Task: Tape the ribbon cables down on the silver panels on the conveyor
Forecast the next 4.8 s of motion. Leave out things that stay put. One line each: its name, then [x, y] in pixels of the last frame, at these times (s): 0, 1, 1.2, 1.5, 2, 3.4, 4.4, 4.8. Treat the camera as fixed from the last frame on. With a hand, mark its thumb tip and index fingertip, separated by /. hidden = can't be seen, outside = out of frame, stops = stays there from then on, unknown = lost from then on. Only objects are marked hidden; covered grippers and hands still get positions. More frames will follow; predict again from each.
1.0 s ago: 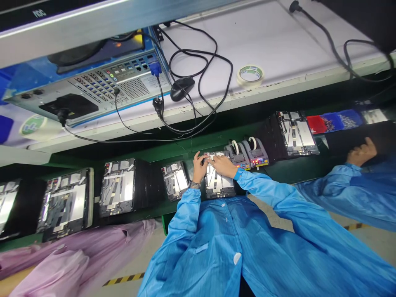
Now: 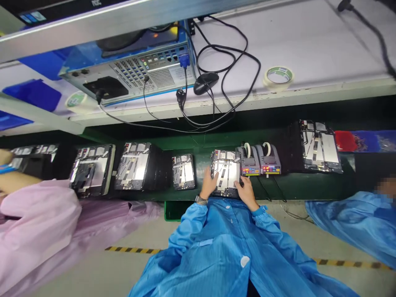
silver panel with ribbon cables: [225, 172] [181, 171] [181, 170] [181, 171] [181, 172] [185, 171] stops
small strip of white tape: hidden hidden hidden hidden hidden [251, 179] [216, 163] [216, 162]
right hand: [236, 181]/[237, 176] [189, 182]/[192, 172] [188, 180]/[192, 172] unknown

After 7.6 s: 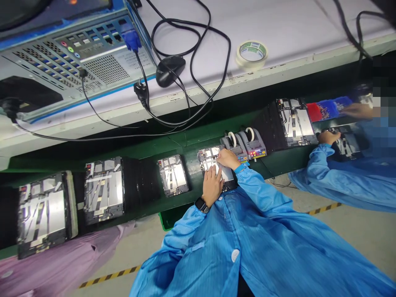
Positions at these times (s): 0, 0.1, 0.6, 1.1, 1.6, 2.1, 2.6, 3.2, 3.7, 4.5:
small strip of white tape: hidden hidden hidden hidden hidden hidden hidden [255, 161] [256, 167] [225, 131]
left hand: [223, 180]/[222, 168] [223, 179]/[222, 167] [223, 180]/[222, 168] [218, 175]/[213, 164] [217, 174]/[217, 162] [219, 172]/[216, 161] [218, 172]/[215, 161] [219, 173]/[216, 162] [230, 151]/[222, 140] [223, 151]/[218, 145]
right hand: [219, 159]/[219, 160] [218, 159]/[219, 160] [218, 158]/[221, 158] [215, 162]/[224, 157] [253, 159]/[252, 163] [256, 161]/[256, 162] [258, 161]/[262, 162] [255, 160]/[262, 162] [258, 170]/[266, 169] [225, 150]/[226, 132]

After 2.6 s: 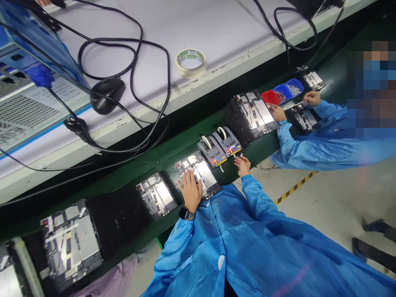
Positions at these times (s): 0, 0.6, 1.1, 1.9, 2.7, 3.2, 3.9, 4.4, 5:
small strip of white tape: hidden [234, 157] [236, 163] [195, 138] [185, 143] [191, 138] [187, 145] stops
left hand: [199, 181]/[193, 170] [200, 181]/[194, 171] [205, 156]/[195, 148] [199, 158]/[194, 152] stops
right hand: [237, 157]/[241, 156] [234, 156]/[241, 156] [238, 165]/[245, 162] [201, 156]/[196, 139] [198, 157]/[187, 144] [200, 156]/[192, 138] [201, 157]/[189, 148] stops

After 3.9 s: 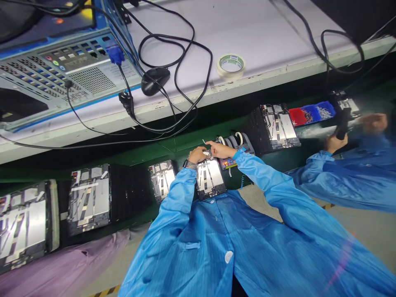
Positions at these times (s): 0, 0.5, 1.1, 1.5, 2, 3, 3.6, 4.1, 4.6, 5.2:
small strip of white tape: [204, 141] [204, 141] [202, 141] [204, 140] [205, 139] [206, 142] [204, 141] [206, 138] [216, 139] [219, 141]
right hand: [214, 155]/[205, 145] [211, 158]/[205, 143] [212, 157]/[205, 142] [211, 157]/[206, 141] [214, 154]/[206, 141] [210, 157]/[206, 144] [211, 157]/[206, 144] [211, 156]/[209, 141] [213, 156]/[215, 141] [213, 156]/[219, 142]

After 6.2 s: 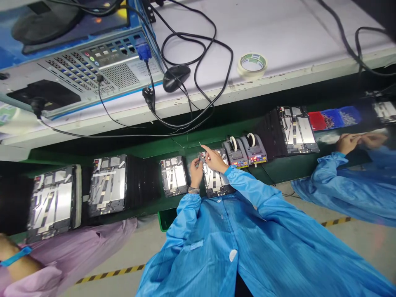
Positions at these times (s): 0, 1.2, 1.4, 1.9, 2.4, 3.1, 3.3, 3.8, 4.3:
small strip of white tape: [200, 144] [205, 161] stops
right hand: [208, 158]/[202, 146] [207, 165]/[204, 161] [207, 166]/[204, 162] [208, 163]/[205, 162] [208, 161]/[205, 162] [210, 164]/[206, 163] [210, 165]/[206, 162] stops

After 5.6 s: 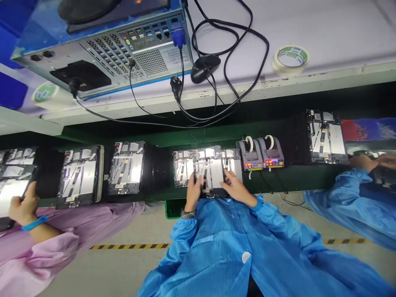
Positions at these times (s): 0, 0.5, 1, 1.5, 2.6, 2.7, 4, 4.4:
silver panel with ribbon cables: [209, 172] [196, 169] [185, 167] stops
small strip of white tape: hidden hidden hidden hidden [277, 170] [277, 171] [253, 139] [237, 133]

